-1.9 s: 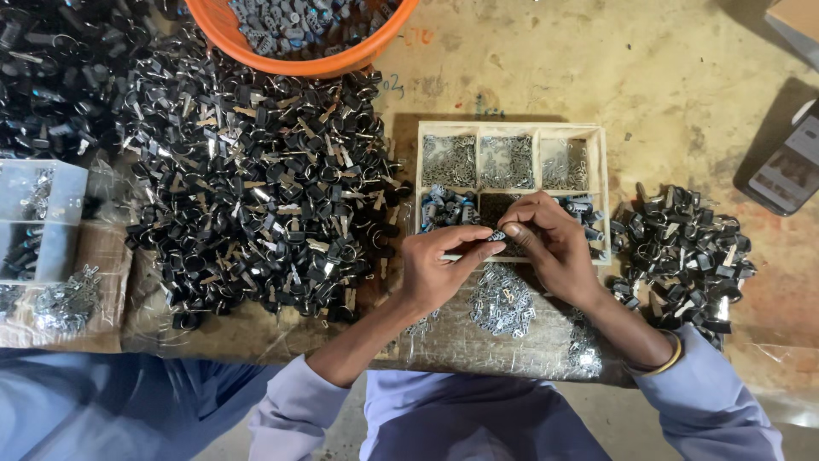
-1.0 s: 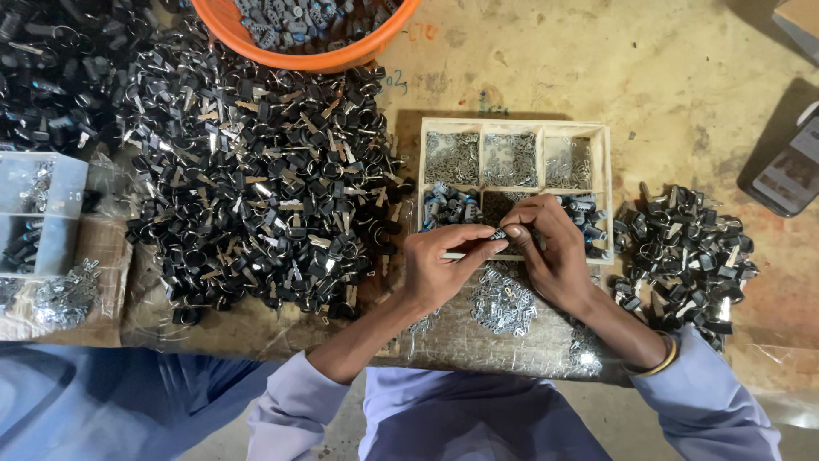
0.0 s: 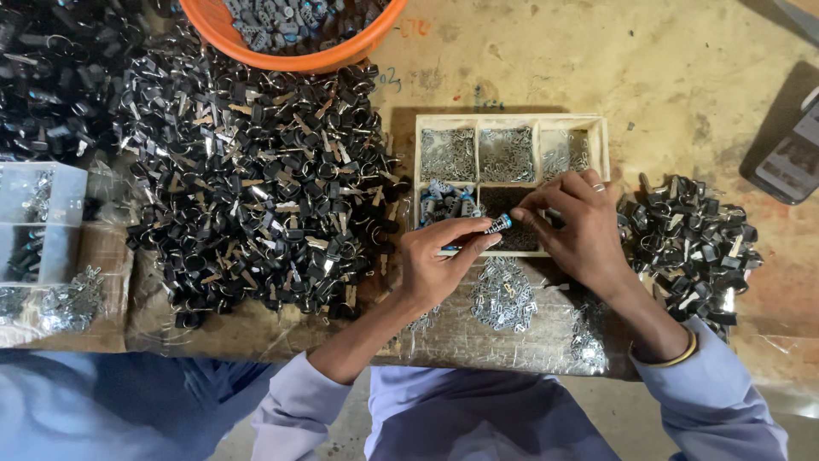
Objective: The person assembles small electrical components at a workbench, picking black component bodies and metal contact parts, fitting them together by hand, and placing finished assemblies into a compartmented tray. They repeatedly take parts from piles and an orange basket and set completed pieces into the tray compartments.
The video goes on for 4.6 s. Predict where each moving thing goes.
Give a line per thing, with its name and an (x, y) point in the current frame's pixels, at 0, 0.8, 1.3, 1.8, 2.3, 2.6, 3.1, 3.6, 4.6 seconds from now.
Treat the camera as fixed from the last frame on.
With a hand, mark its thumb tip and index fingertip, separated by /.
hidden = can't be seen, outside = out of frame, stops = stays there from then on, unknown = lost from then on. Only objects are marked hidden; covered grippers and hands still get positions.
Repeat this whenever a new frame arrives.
blue-tipped metal lock cylinder: (498, 225) (497, 231) (497, 234) (503, 231) (507, 232) (509, 227) (510, 228) (506, 230) (513, 233)
right hand: (515, 215)/(527, 206) (510, 227)/(501, 219) (507, 234)/(501, 225) (516, 231)/(511, 223) (522, 236)/(511, 223) (525, 226)/(527, 213) (518, 224)/(517, 215) (518, 231)/(514, 217) (578, 278)/(575, 262)

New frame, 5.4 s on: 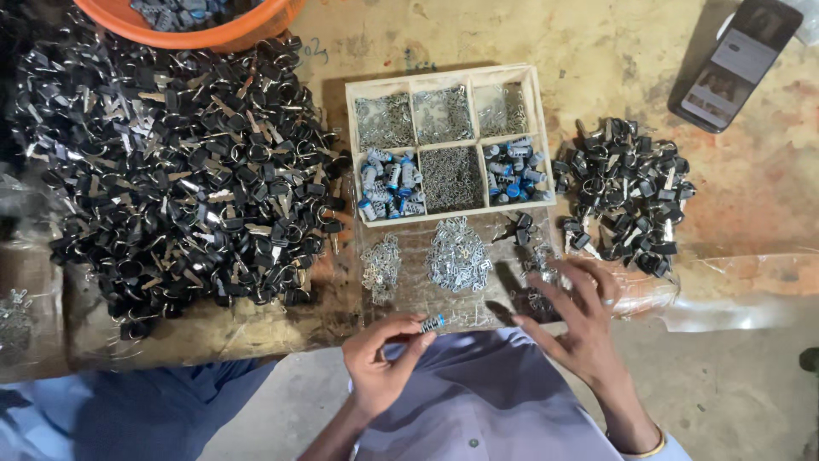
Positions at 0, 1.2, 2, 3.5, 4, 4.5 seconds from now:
blue-tipped metal lock cylinder: (433, 324) (457, 326) (453, 327) (443, 328) stops
left hand: (427, 336)/(417, 324) (451, 339)/(444, 327) (450, 341)/(441, 327) (443, 341)/(431, 328) stops
right hand: (517, 319)/(531, 280) (472, 335)/(469, 313) (507, 342)/(501, 330) (478, 340)/(481, 313) (492, 339)/(490, 317) (471, 328)/(464, 319)

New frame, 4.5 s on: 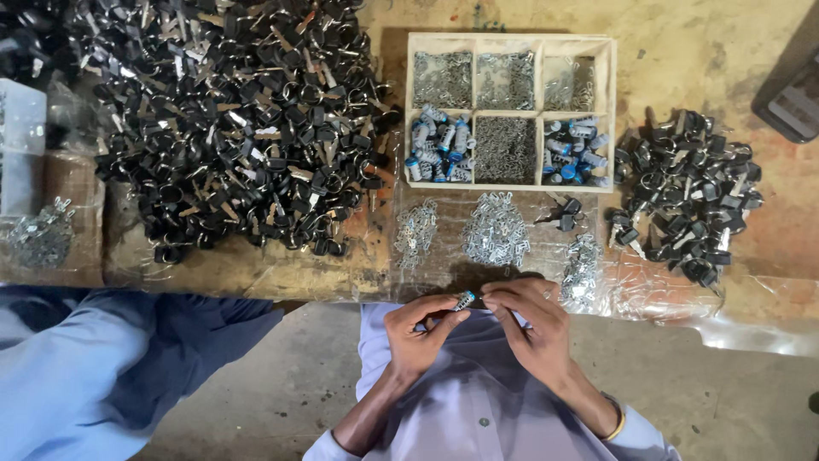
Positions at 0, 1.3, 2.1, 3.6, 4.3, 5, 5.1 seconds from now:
blue-tipped metal lock cylinder: (465, 301) (445, 297) (493, 316) (476, 301) stops
left hand: (463, 313)/(453, 299) (442, 311)/(432, 295) (477, 332)/(480, 321) (469, 316)/(466, 298) stops
right hand: (494, 306)/(490, 297) (479, 326)/(474, 316) (497, 344)/(500, 329) (489, 313)/(492, 300) (504, 317)/(512, 289) (493, 323)/(481, 307) (485, 317)/(479, 305)

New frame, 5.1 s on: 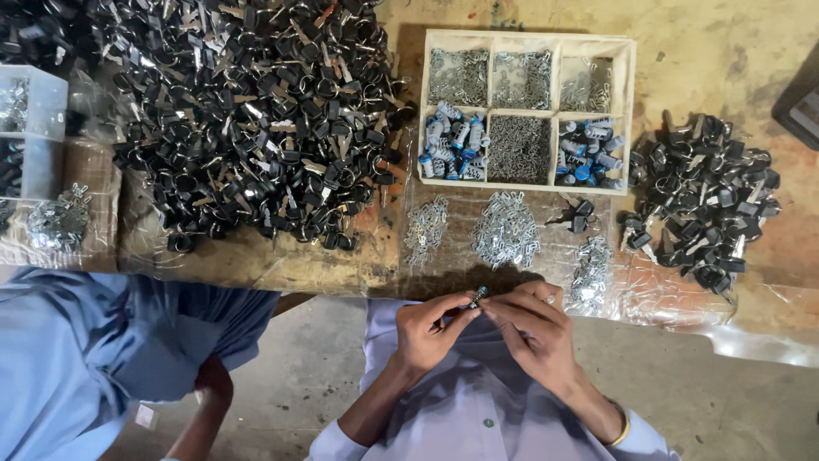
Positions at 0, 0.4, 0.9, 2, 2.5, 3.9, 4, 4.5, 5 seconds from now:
blue-tipped metal lock cylinder: (477, 297) (483, 298) (484, 320) (528, 391) hidden hidden hidden hidden hidden
left hand: (474, 311)/(468, 294) (473, 312)/(471, 300) (483, 321)/(486, 309) (495, 361)/(491, 336) (519, 352)/(513, 324) (504, 172)/(509, 154) (501, 174)/(507, 147) (510, 171)/(507, 142) (504, 174)/(502, 148)
right hand: (493, 315)/(487, 303) (488, 316)/(493, 295) (572, 242)/(585, 217) (544, 388)/(543, 387) (675, 190)/(689, 177) (549, 213)/(551, 202) (535, 190)/(539, 176) (538, 160)/(538, 147) (541, 148)/(547, 133)

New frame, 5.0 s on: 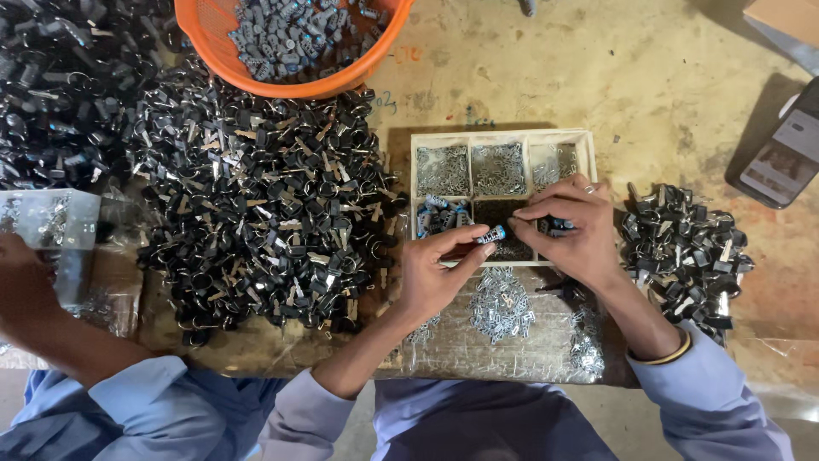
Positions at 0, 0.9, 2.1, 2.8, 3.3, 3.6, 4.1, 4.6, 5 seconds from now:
right hand: (518, 225)/(521, 212) (505, 240)/(500, 236) (513, 233)/(502, 215) (504, 246)/(498, 236) (500, 250)/(490, 242) (504, 253)/(491, 241) (518, 229)/(514, 217) (505, 245)/(496, 236) (513, 246)/(508, 234)

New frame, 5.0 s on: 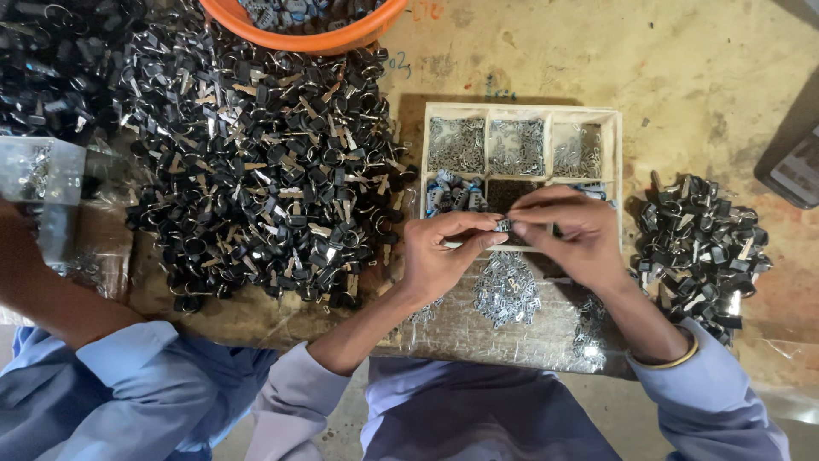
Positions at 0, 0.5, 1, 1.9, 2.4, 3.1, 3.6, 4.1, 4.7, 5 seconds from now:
blue-tipped metal lock cylinder: (503, 225) (504, 227) (506, 223) (508, 226) (506, 222) (492, 272) (454, 351) (467, 354) stops
left hand: (496, 234)/(493, 219) (494, 235)/(493, 221) (495, 232)/(494, 220) (497, 235)/(494, 225) (495, 235)/(492, 223) (482, 285)/(474, 274) (449, 367)/(441, 341) (465, 364)/(460, 349) (462, 361)/(460, 348) (459, 361)/(457, 346)
right hand: (525, 229)/(521, 217) (521, 225)/(510, 216) (525, 216)/(520, 204) (526, 220)/(516, 213) (580, 203)/(571, 176) (546, 339)/(557, 324) (517, 384)/(538, 343) (509, 377)/(506, 369) (485, 364)/(490, 349) (482, 358)/(490, 342)

